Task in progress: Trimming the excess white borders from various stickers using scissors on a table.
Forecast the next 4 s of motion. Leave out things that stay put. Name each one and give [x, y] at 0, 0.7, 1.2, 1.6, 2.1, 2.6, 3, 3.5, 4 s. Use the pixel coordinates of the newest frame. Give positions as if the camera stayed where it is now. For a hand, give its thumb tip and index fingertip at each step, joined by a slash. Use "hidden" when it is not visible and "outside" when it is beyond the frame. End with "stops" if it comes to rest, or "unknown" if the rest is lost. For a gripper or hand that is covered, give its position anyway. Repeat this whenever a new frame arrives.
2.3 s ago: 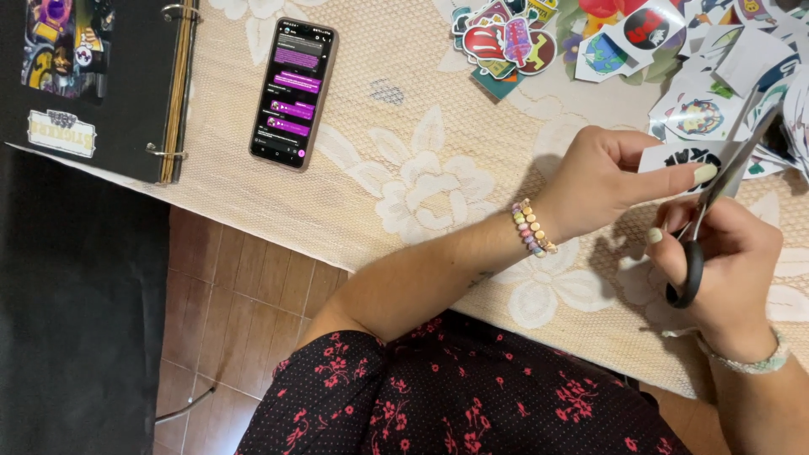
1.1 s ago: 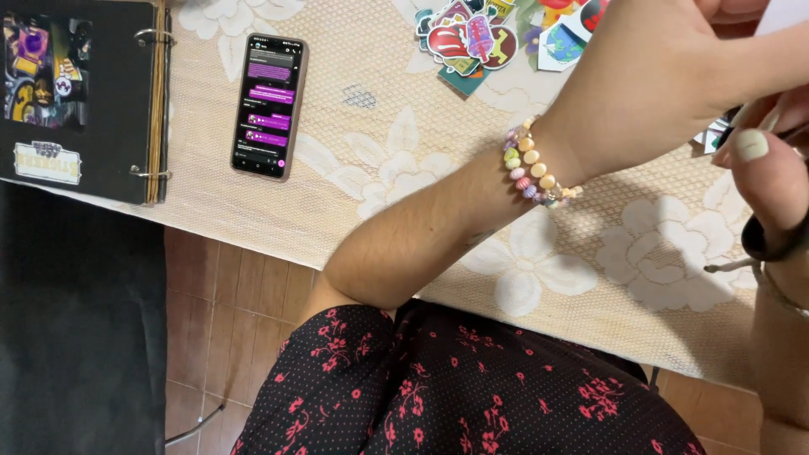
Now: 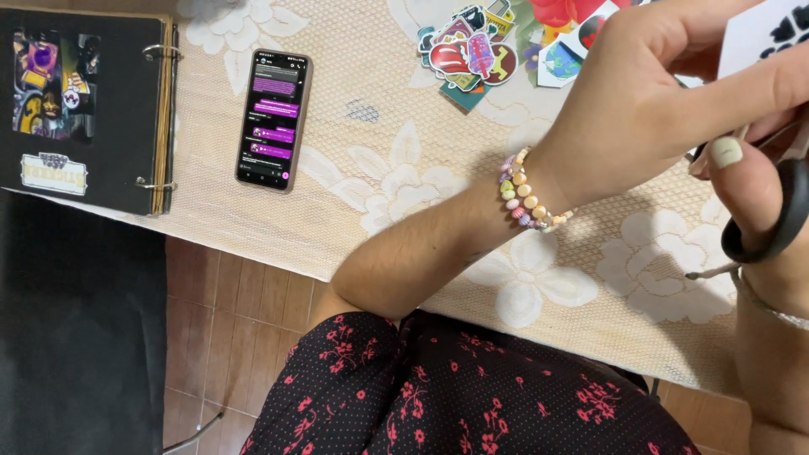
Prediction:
black-handled scissors: [777, 177] [799, 126] [800, 141] [802, 140] [794, 147] [805, 157] outside outside outside
white sticker with black lettering: [777, 38] outside outside outside outside outside [803, 128] outside outside
left hand: outside/[742, 106] outside/[769, 123] outside/[782, 150] outside outside/[803, 126] outside [799, 139]/outside outside/[795, 170] outside
right hand: [715, 139]/[708, 166] [694, 167]/[722, 173] [701, 173]/[734, 175] [711, 176]/[735, 185] [714, 186]/[732, 193] [723, 195]/[744, 202] [732, 212]/[749, 223] [749, 247]/[759, 252] [746, 239]/[762, 249]

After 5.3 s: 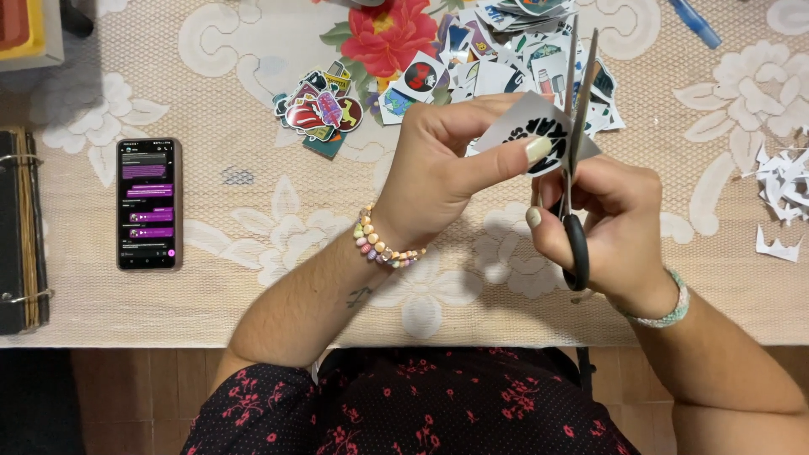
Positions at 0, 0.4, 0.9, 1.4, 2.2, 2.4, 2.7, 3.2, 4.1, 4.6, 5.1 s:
black-handled scissors: [570, 164] [573, 173] [578, 170] [566, 178] [574, 183] [575, 185] [579, 178] [572, 178] [586, 207] [584, 200] [590, 206]
white sticker with black lettering: [535, 142] [534, 148] [543, 140] [533, 149] [540, 156] [540, 158] [549, 145] [544, 153] [556, 181] [561, 176] [566, 179]
left hand: [542, 150]/[547, 139] [540, 156]/[541, 144] [554, 159]/[554, 156] [549, 157]/[541, 186] [551, 167]/[556, 145] [551, 169]/[557, 147] [561, 164]/[567, 166] [559, 164]/[554, 185] [565, 196]/[568, 192] [569, 186]/[573, 188] [571, 193]/[577, 191]
right hand: [533, 208]/[545, 208] [547, 219]/[557, 224] [538, 218]/[553, 223] [524, 218]/[535, 223] [542, 228]/[553, 235] [548, 233]/[558, 238] [538, 219]/[549, 222] [533, 219]/[546, 219] [558, 254]/[570, 263] [546, 238]/[558, 243] [558, 247]/[566, 252]

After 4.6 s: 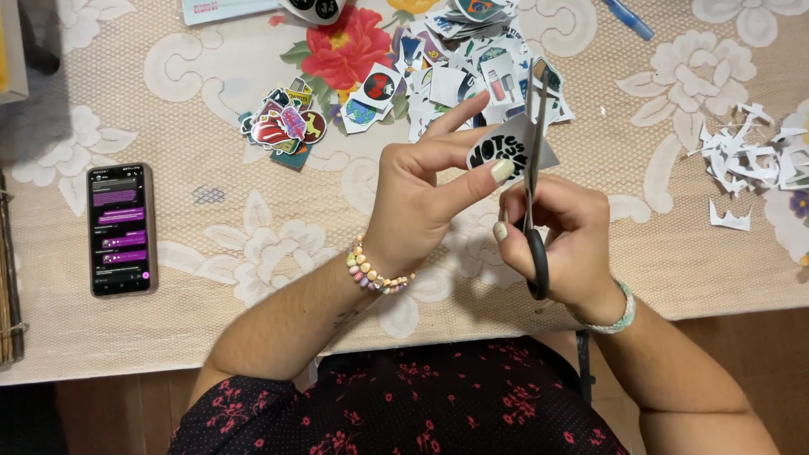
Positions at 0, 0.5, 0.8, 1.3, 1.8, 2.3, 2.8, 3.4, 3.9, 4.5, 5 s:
black-handled scissors: [531, 183] [538, 189] [540, 193] [542, 187] [537, 187] [540, 191] [541, 193] [542, 196] [532, 192] [534, 194] [539, 192]
left hand: [507, 167]/[511, 169] [511, 175]/[514, 171] [512, 180]/[517, 170] [525, 181]/[528, 183] [516, 176]/[516, 177] [518, 178]/[517, 179] [515, 177]/[515, 168] [504, 162]/[509, 151] [514, 175]/[520, 167] [517, 179]/[519, 171] [510, 165]/[512, 168]
right hand: [501, 223]/[511, 226] [514, 231]/[521, 235] [521, 235]/[527, 242] [514, 227]/[522, 233] [514, 229]/[519, 232] [520, 232]/[528, 238] [526, 238]/[535, 244] [521, 241]/[533, 250] [505, 233]/[517, 239] [519, 237]/[527, 246] [522, 237]/[532, 243]

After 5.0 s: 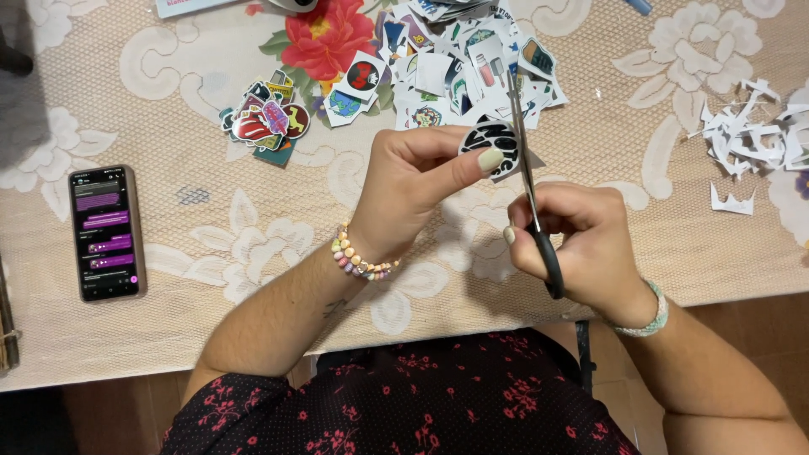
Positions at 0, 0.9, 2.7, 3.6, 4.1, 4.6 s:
black-handled scissors: [527, 185] [597, 106] [733, 135] [421, 148] [432, 152] [435, 152]
white sticker with black lettering: [489, 149] [489, 145] hidden [250, 133] stops
round black and red sticker: [363, 76] [363, 76] [363, 76] [375, 101] [398, 126] [399, 132]
left hand: [493, 159]/[496, 162] [495, 156]/[499, 142] [337, 86]/[330, 83] [389, 110]/[390, 113] [405, 135]/[401, 142] [411, 137]/[406, 144]
right hand: [510, 232]/[521, 238] [533, 139]/[556, 141] [696, 102]/[705, 100] [400, 189]/[415, 177] [412, 190]/[422, 187] [416, 187]/[426, 185]

